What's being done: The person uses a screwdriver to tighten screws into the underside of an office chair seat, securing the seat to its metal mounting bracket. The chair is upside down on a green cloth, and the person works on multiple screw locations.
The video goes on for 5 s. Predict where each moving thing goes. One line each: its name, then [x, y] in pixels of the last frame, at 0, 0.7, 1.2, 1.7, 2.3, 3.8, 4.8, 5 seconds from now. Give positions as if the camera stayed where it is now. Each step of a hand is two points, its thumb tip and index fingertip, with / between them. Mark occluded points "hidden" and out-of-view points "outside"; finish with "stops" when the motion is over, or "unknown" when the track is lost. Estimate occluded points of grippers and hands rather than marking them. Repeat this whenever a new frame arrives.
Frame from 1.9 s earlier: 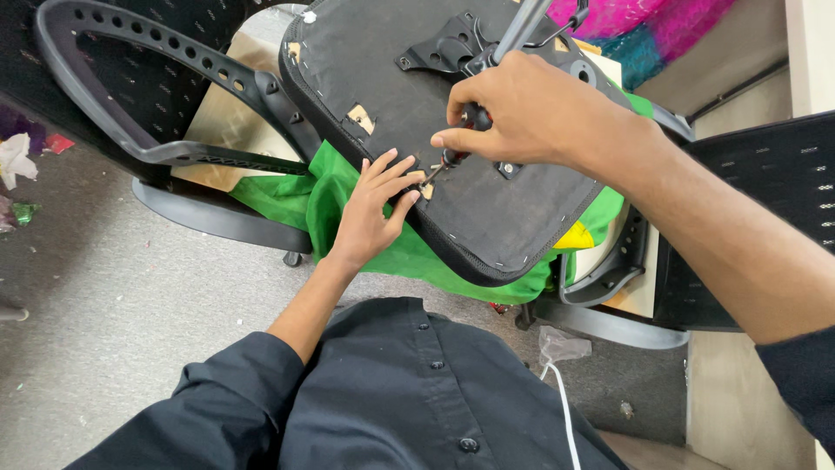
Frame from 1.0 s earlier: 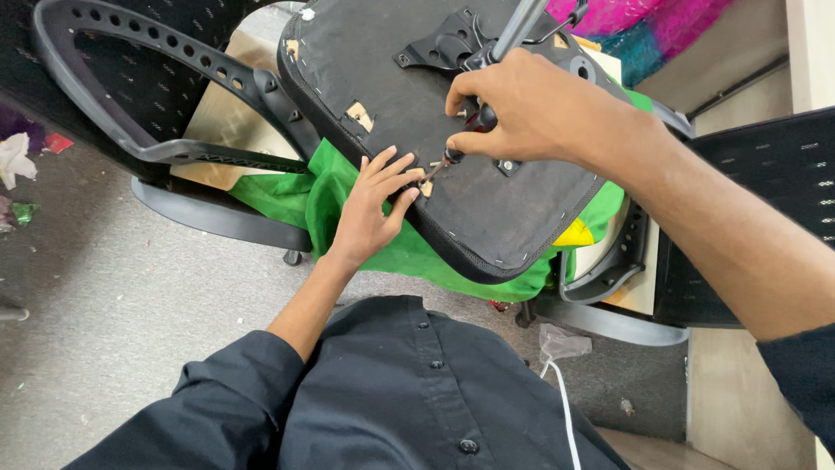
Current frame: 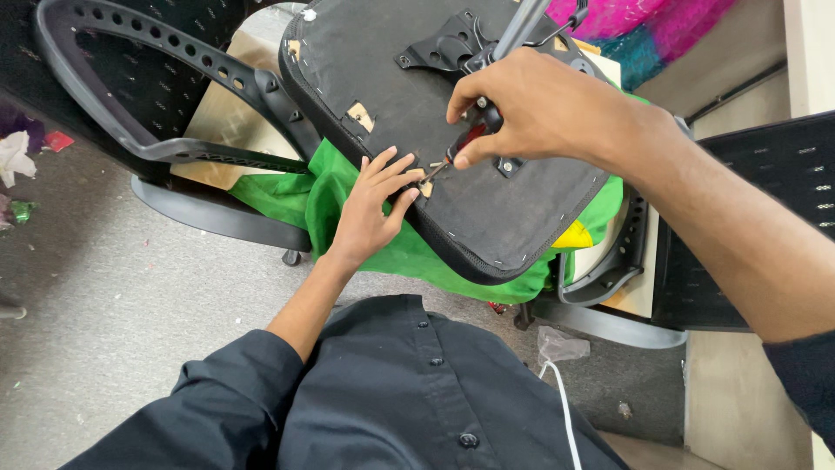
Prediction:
screwdriver with red and black handle: [461, 144] [460, 144] [459, 141] [457, 141] [455, 143] [449, 144] [448, 160] [447, 163]
right hand: [466, 162]/[464, 117] [446, 145]/[464, 127] [467, 147]/[459, 119] [456, 152]/[462, 125] [440, 139]/[453, 117] [458, 146]/[453, 132] [463, 159]/[458, 155] [468, 158]/[467, 165]

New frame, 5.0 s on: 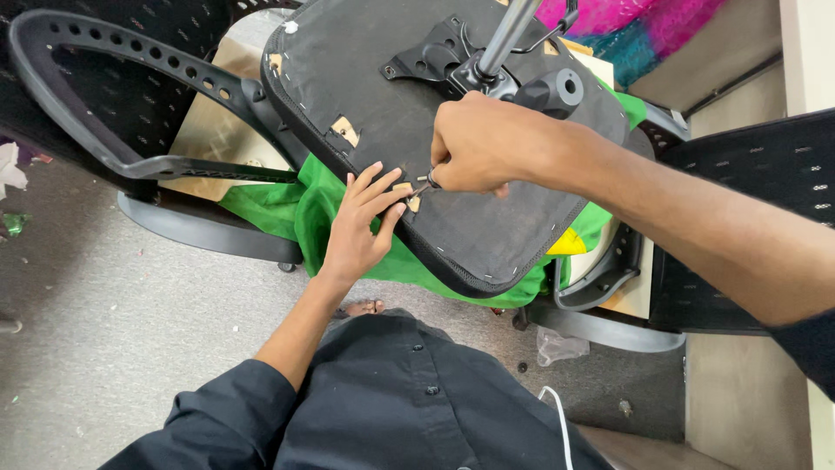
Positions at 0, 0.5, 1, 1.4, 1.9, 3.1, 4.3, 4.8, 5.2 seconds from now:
right hand: [457, 172]/[456, 177] [460, 179]/[431, 156] [468, 174]/[451, 172] [458, 172]/[456, 177] [463, 159]/[437, 159] [462, 167]/[438, 154] [467, 165]/[442, 161] [455, 170]/[445, 160] [454, 173]/[452, 149]

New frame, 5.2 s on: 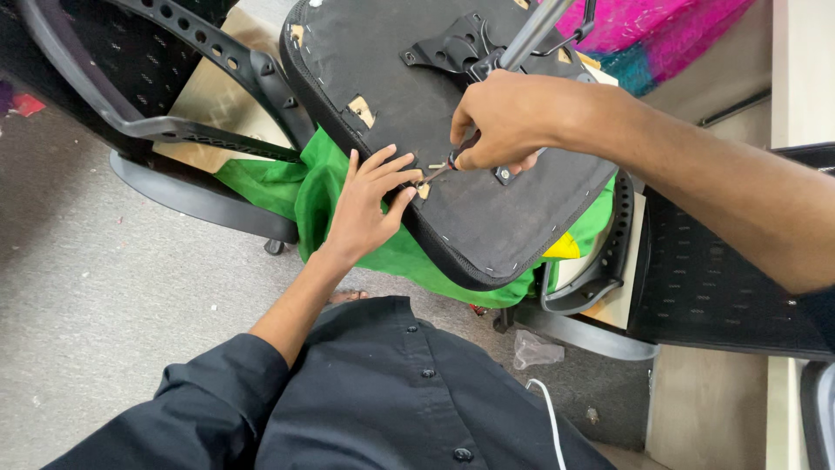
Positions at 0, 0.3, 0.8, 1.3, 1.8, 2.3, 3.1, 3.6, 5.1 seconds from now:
screwdriver with red and black handle: [458, 155] [451, 159] [446, 162] [458, 166] [517, 179] [512, 178] [441, 139] [430, 123] [427, 129]
small metal screw: [434, 166] [434, 166] [434, 166] [434, 166] [446, 172] [450, 172] [415, 149] hidden hidden
left hand: [410, 194]/[418, 178] [397, 187]/[399, 154] [397, 190]/[398, 154] [399, 192]/[399, 157] [445, 187]/[446, 171] [447, 175]/[444, 172] [408, 152]/[412, 140] [363, 113]/[319, 92] [378, 130]/[338, 70]
right hand: [474, 164]/[473, 140] [478, 160]/[461, 155] [464, 164]/[467, 157] [460, 171]/[498, 175] [522, 189]/[535, 214] [493, 193]/[510, 219] [421, 149]/[420, 158] [409, 135]/[417, 129] [404, 130]/[419, 140]

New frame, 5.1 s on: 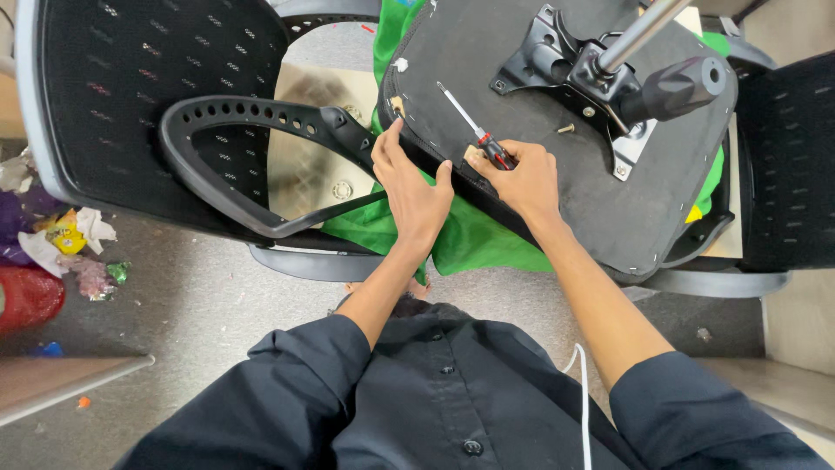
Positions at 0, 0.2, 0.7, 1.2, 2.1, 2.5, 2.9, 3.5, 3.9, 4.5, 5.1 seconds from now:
screwdriver with red and black handle: [492, 149] [496, 152] [534, 153] [575, 171] [581, 177] [579, 177] [583, 179] [582, 184] [580, 176] stops
small metal screw: hidden hidden [482, 164] [506, 163] [550, 160] stops
small metal screw: [566, 129] [566, 129] [566, 129] [566, 129] [563, 130] [501, 133] [464, 129] [471, 135] [477, 146] [487, 158] [496, 158]
left hand: [446, 165]/[396, 123] [450, 161]/[439, 124] [493, 175]/[482, 162] [534, 162]/[536, 154] [549, 137]/[548, 134] [489, 143]/[491, 146] [459, 128]/[453, 146] [470, 147]/[475, 141] [472, 156]/[472, 150] [477, 164]/[478, 157] [496, 175]/[490, 144]
right hand: [471, 158]/[485, 159] [472, 165]/[491, 160] [522, 153]/[516, 170] [560, 167]/[553, 180] [570, 175]/[560, 194] [568, 176]/[562, 198] [571, 178]/[564, 197] [569, 181]/[563, 200] [567, 177]/[564, 196] [568, 178]/[566, 194] [568, 177]/[562, 184]

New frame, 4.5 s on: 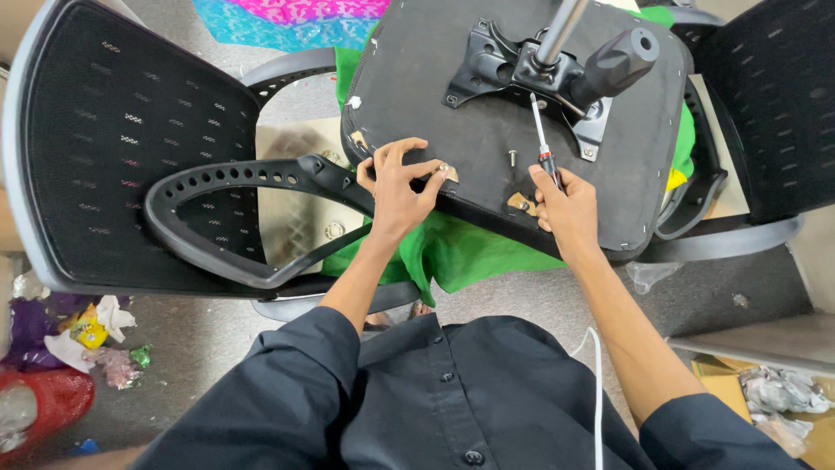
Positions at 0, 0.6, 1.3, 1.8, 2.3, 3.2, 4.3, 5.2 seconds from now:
screwdriver with red and black handle: [548, 163] [548, 163] [547, 162] [547, 159] [550, 161] [550, 159] [525, 132] [499, 102]
left hand: [444, 177]/[443, 170] [463, 182]/[450, 155] [454, 165]/[455, 163] [458, 168]/[456, 167] [442, 159]/[445, 143] [453, 171]/[459, 158] [456, 167]/[444, 122] [456, 166]/[438, 116]
right hand: [535, 169]/[538, 186] [532, 169]/[530, 176] [533, 168]/[528, 171] [533, 167]/[529, 173] [535, 167]/[532, 173] [535, 167]/[532, 173] [524, 145]/[542, 123] [491, 92]/[510, 81]

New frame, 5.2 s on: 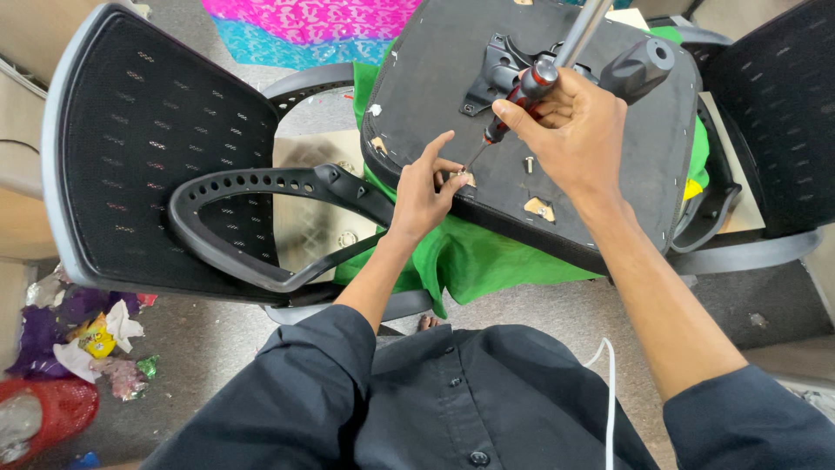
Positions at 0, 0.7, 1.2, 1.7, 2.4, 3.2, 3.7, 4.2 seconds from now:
screwdriver with red and black handle: [509, 115] [501, 109] [502, 105] [495, 108] [498, 111] [497, 110] [485, 102] [496, 107]
left hand: [467, 179]/[449, 131] [473, 168]/[464, 161] [468, 162]/[469, 149] [478, 156]/[478, 146] stops
right hand: [501, 105]/[519, 94] [469, 114]/[504, 100] [476, 124]/[503, 108] [470, 132]/[484, 107] [467, 136]/[500, 105] [474, 139]/[496, 117] [467, 134]/[478, 103] [466, 133]/[492, 105]

